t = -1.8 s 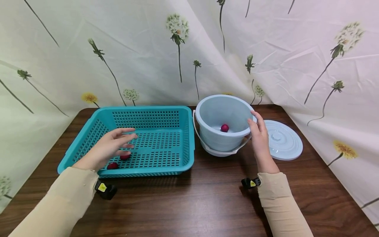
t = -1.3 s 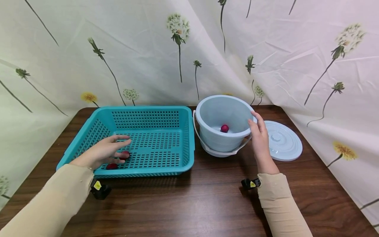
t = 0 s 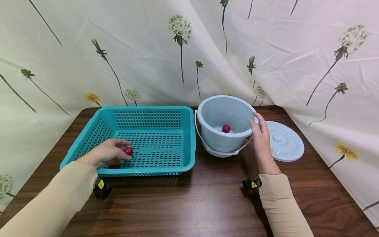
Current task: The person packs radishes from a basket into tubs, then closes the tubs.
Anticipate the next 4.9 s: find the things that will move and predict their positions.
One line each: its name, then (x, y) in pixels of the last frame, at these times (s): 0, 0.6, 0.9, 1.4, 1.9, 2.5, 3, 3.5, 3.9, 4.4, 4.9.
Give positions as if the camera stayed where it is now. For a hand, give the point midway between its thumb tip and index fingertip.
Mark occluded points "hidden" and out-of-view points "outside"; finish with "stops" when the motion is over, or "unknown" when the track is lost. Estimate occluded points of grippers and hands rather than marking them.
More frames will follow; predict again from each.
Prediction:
small red radish: (128, 151) (129, 142) (131, 139) (138, 134) (150, 125) (172, 118) (194, 115) (208, 115) (217, 115) (221, 117) (221, 116)
left hand: (124, 149) (126, 141) (127, 136) (134, 132) (147, 125) (168, 117) (190, 114) (203, 114) (213, 114) (217, 115) (216, 114)

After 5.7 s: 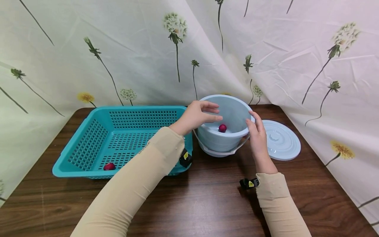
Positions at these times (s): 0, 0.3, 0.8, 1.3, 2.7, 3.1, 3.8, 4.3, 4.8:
left hand: (213, 112) (214, 112) (202, 114) (180, 118) (119, 136) (110, 140) (110, 150) (101, 164) (108, 164)

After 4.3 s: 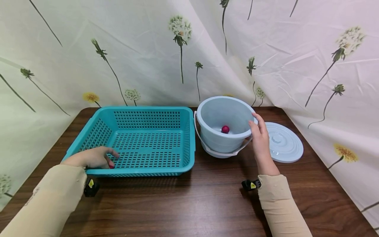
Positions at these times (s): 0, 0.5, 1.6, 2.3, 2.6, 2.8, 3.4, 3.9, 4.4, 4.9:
small red radish: (111, 166) (117, 165) (131, 144) (151, 134) (160, 129) (168, 126) (187, 118) (200, 115) (210, 116) (221, 114)
left hand: (105, 163) (112, 162) (127, 138) (148, 127) (156, 122) (163, 119) (182, 110) (195, 108) (206, 109) (216, 109)

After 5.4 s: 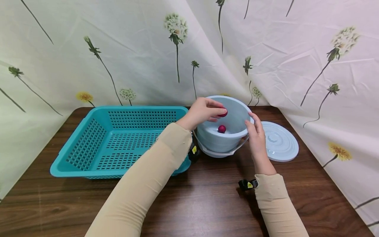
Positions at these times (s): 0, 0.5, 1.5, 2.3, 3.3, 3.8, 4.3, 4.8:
left hand: (218, 110) (218, 111) (221, 108) (260, 119) (251, 134) (252, 125) (252, 126) (255, 132)
right hand: (240, 116) (240, 116) (243, 113) (284, 107) (302, 130) (295, 134) (296, 134) (302, 131)

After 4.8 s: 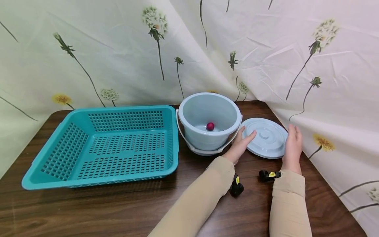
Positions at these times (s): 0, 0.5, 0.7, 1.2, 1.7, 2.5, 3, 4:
round light blue bucket lid: (265, 138) (274, 130) (276, 127) (284, 118) (268, 109) (222, 101) (210, 103) hidden
left hand: (242, 128) (255, 129) (257, 128) (265, 124) (252, 119) (193, 102) (174, 98) unknown
right hand: (287, 125) (304, 118) (310, 115) (323, 109) (306, 101) (256, 99) (246, 101) unknown

